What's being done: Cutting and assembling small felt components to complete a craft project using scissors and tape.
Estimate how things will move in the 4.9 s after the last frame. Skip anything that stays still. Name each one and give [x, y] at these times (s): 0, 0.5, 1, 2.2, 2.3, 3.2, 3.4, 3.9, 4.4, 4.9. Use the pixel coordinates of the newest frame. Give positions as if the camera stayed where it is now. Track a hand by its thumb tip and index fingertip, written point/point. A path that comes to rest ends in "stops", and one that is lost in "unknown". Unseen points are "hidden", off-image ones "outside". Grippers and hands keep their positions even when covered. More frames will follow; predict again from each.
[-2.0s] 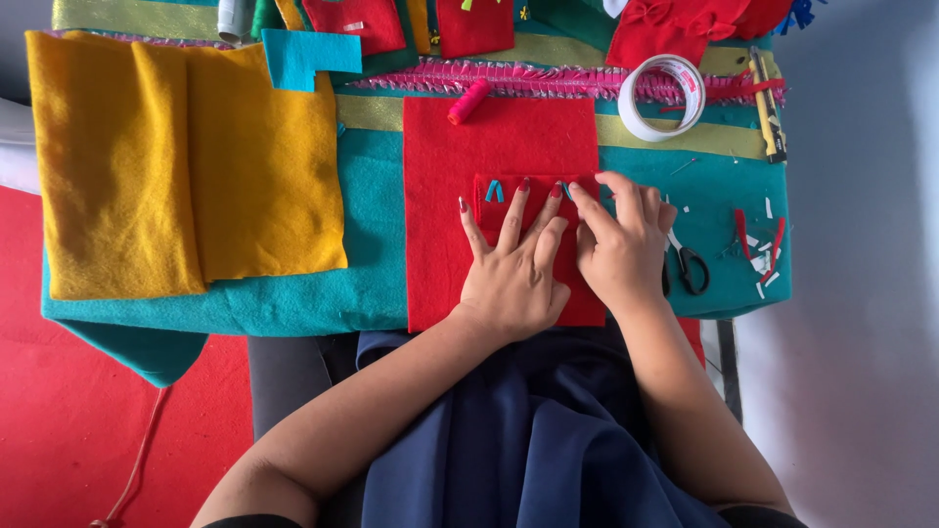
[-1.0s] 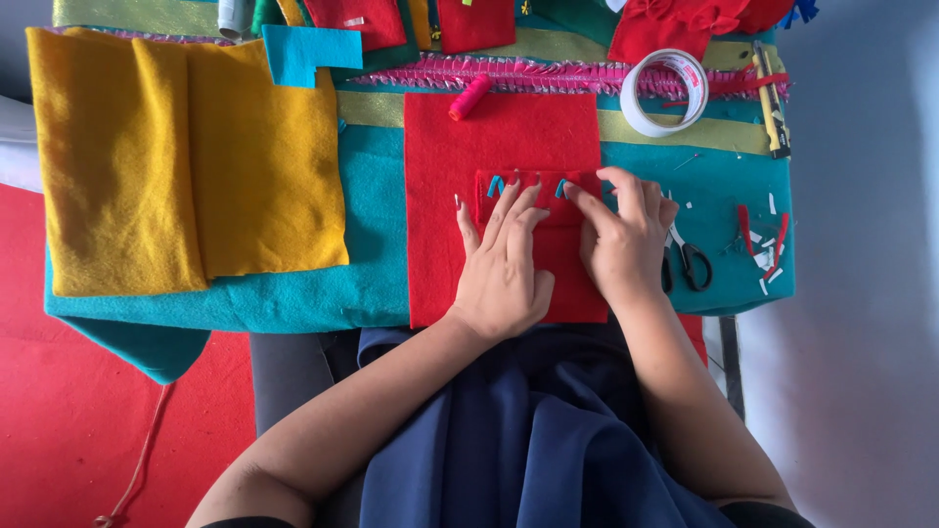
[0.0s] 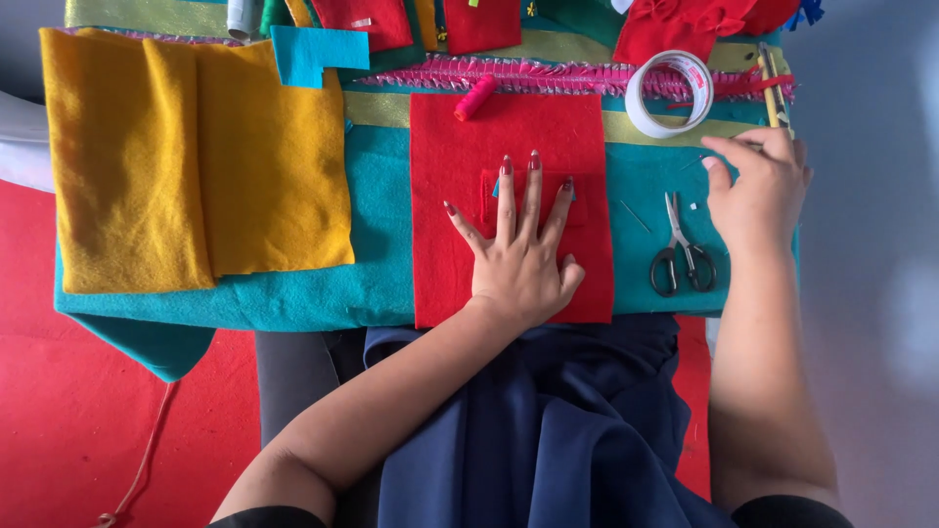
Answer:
sewing pin: [693, 163] [637, 183] [586, 202] [581, 205] [580, 205] stops
sewing pin: hidden hidden hidden hidden hidden hidden hidden [610, 174] [574, 184] [572, 186]
right hand: [711, 158]/[707, 139] [721, 170]/[719, 170] [596, 211]/[595, 210] [575, 207]/[581, 197] [577, 215]/[580, 203] [735, 152]/[751, 151] [747, 147]/[744, 146] [624, 172]/[617, 170] [586, 177]/[579, 178] [587, 172]/[577, 178]

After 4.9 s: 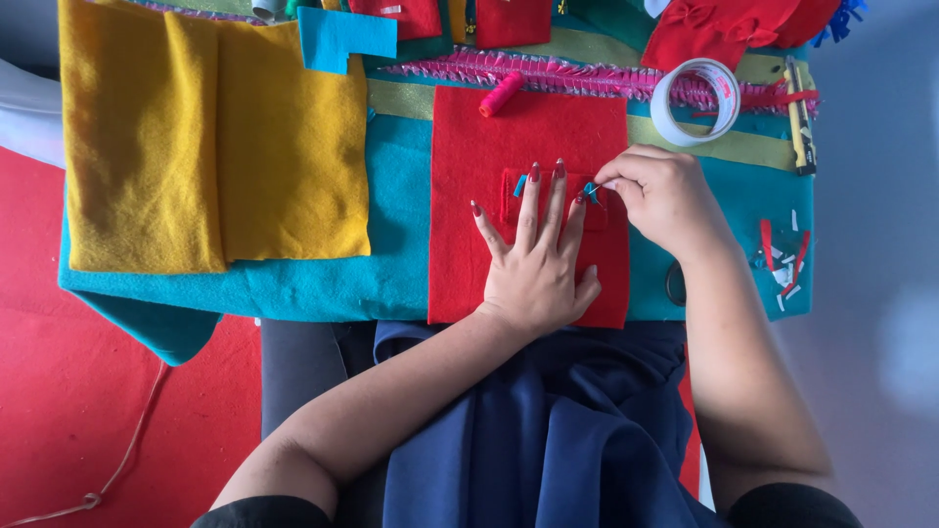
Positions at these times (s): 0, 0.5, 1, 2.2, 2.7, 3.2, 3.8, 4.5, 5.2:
white tape roll: [695, 103] [695, 103] [695, 103] [695, 103] [695, 103] [695, 103] [695, 103] [695, 103] [536, 260]
left hand: [589, 273]/[581, 202] [586, 273]/[581, 202] [587, 274]/[583, 200] [324, 508]/[316, 507] [360, 474]/[352, 482] [306, 427]/[300, 460] stops
right hand: [610, 177]/[599, 182] [607, 175]/[597, 177] [623, 173]/[620, 161] [722, 295]/[720, 289] [698, 285]/[719, 289] [709, 283]/[722, 290] [712, 280]/[723, 288] [723, 167]/[728, 141] [552, 298]/[559, 275]

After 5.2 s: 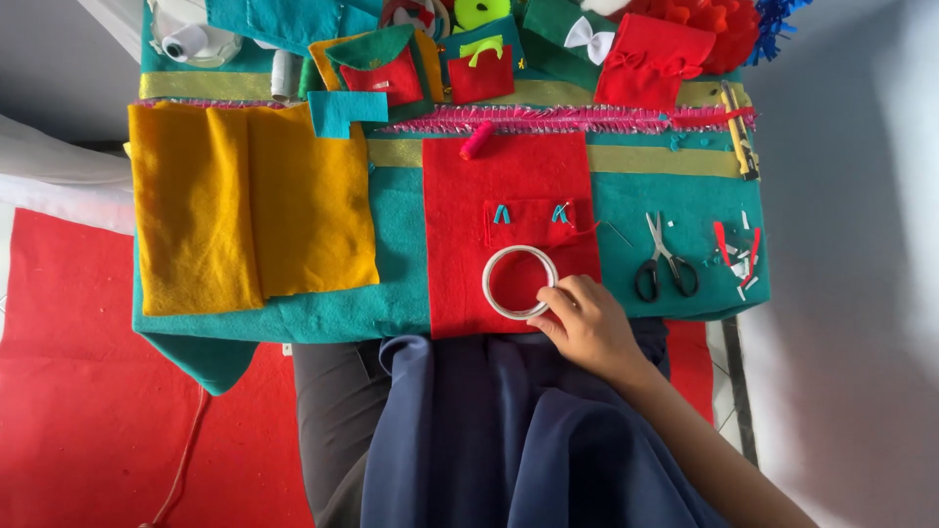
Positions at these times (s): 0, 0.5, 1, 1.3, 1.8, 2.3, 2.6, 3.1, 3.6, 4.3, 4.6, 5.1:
white tape roll: [521, 282] [519, 288] [519, 288] [524, 288] [512, 294] [520, 299] [522, 305] [522, 306] [510, 308] [510, 306] [519, 309] [519, 312]
black-handled scissors: [662, 257] [662, 257] [662, 257] [662, 257] [662, 257] [662, 257] [662, 257] [662, 257] [661, 259] [669, 261] [674, 273] [615, 328]
thin red felt strip: [572, 238] [579, 242] [585, 236] [614, 213] [665, 173] [681, 152] stops
right hand: [539, 313]/[543, 293] [602, 264]/[591, 254] [558, 253]/[558, 250] [563, 261]/[566, 259] [682, 201]/[695, 179] [546, 289]/[539, 268] [538, 289]/[535, 273] [547, 284]/[550, 293] [664, 257]/[685, 252] [665, 285]/[687, 281] [665, 307]/[677, 269] [622, 365]/[624, 336]

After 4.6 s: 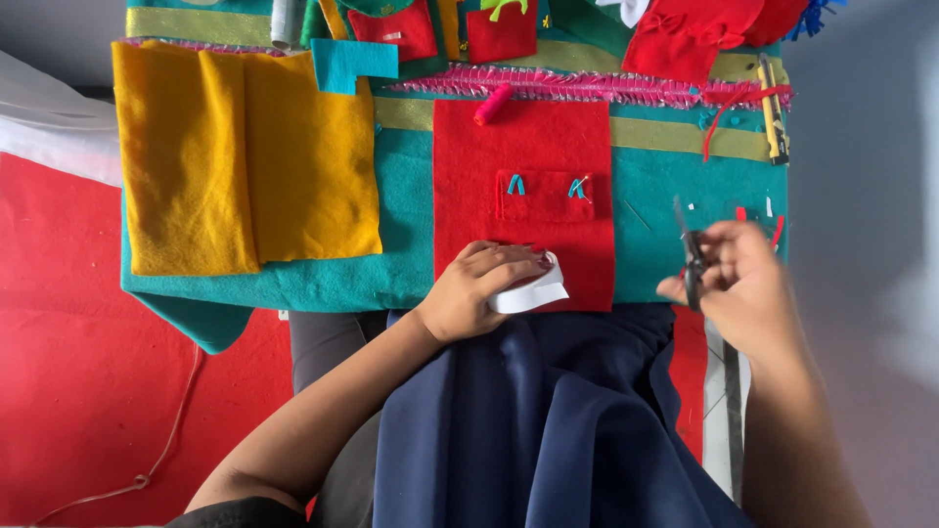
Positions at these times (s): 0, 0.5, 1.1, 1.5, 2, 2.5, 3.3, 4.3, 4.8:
black-handled scissors: [691, 255] [625, 309] [616, 304] [612, 302] [620, 304] [619, 304] [622, 304] [660, 228] [621, 258]
left hand: [533, 300]/[542, 268] [525, 294]/[545, 268] [530, 285]/[553, 265] [531, 285]/[551, 264] [529, 284]/[553, 264] [530, 286]/[554, 263] [530, 286]/[553, 264] [522, 278]/[538, 253] [552, 297]/[544, 252]
right hand: [679, 289]/[695, 250] [630, 347]/[633, 318] [625, 343]/[625, 309] [624, 341]/[629, 307] [629, 342]/[632, 308] [626, 342]/[629, 308] [631, 341]/[632, 309] [603, 267]/[633, 234] [572, 269]/[613, 239]

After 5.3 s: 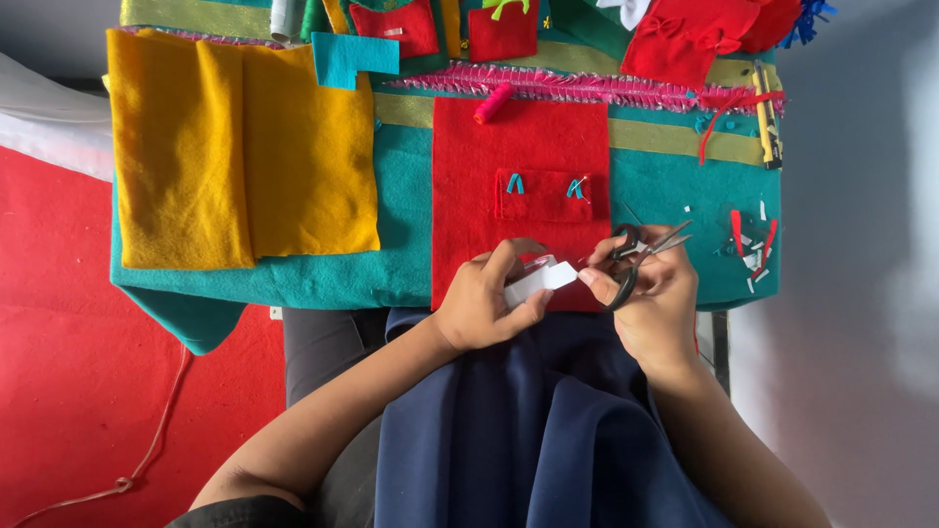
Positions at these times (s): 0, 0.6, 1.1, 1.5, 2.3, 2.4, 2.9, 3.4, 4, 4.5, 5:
white tape roll: [531, 282] [534, 299] [534, 305] [535, 303] [534, 302] stops
black-handled scissors: [638, 257] [640, 310] [623, 308] [628, 305] [623, 300] [621, 299] [622, 298] [625, 296] [632, 283] [669, 253] [667, 239]
left hand: [551, 300]/[544, 253] [546, 315]/[560, 281] [550, 320]/[567, 287] [547, 319]/[564, 287] [546, 315]/[564, 284] [546, 316]/[563, 284] [546, 317]/[561, 284] [543, 311]/[560, 278] [544, 313]/[541, 287] [534, 317]/[525, 311] [534, 323]/[548, 301]
right hand: [576, 270]/[616, 239] [642, 344]/[640, 320] [634, 347]/[632, 319] [635, 339]/[636, 313] [630, 335]/[641, 310] [630, 335]/[642, 311] [634, 337]/[654, 309] [629, 334]/[650, 309] [648, 336]/[636, 273] [673, 285]/[696, 238] [644, 267]/[642, 248]

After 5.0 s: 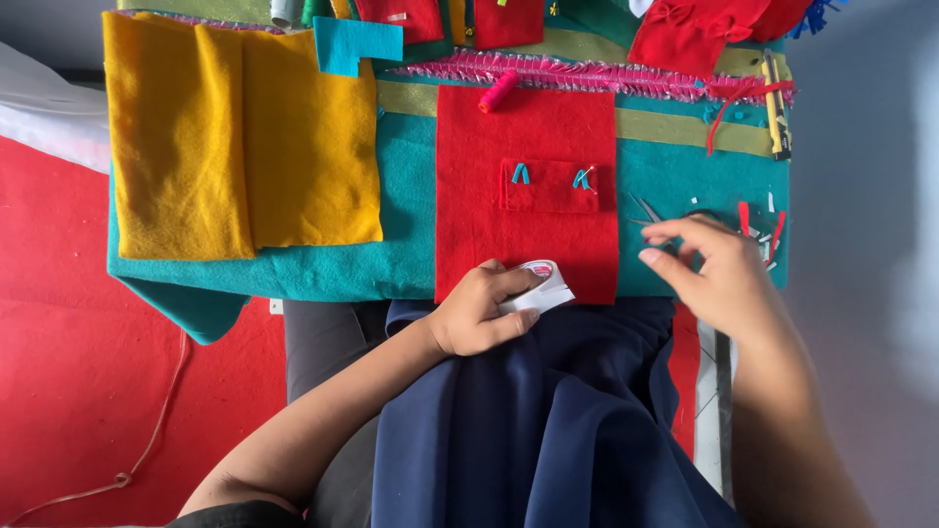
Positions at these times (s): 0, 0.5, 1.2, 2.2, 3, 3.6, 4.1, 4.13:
white tape roll: [533, 287] [531, 290] [528, 279] [392, 172] stops
small white tape strip: hidden hidden [567, 307] [611, 235] [582, 250] [545, 265] [527, 232] [532, 229]
left hand: [536, 315]/[550, 293] [550, 315]/[554, 298] [532, 319]/[534, 311] [485, 208]/[503, 236] [470, 312]/[461, 325] [542, 262]/[556, 260] [520, 251]/[539, 227] [517, 257]/[541, 224]
right hand: [648, 259]/[646, 240] [564, 296]/[566, 304] [578, 289]/[581, 308] [638, 254]/[618, 236] [591, 289]/[583, 249] [599, 371]/[544, 263] [535, 310]/[514, 261] [535, 310]/[521, 262]

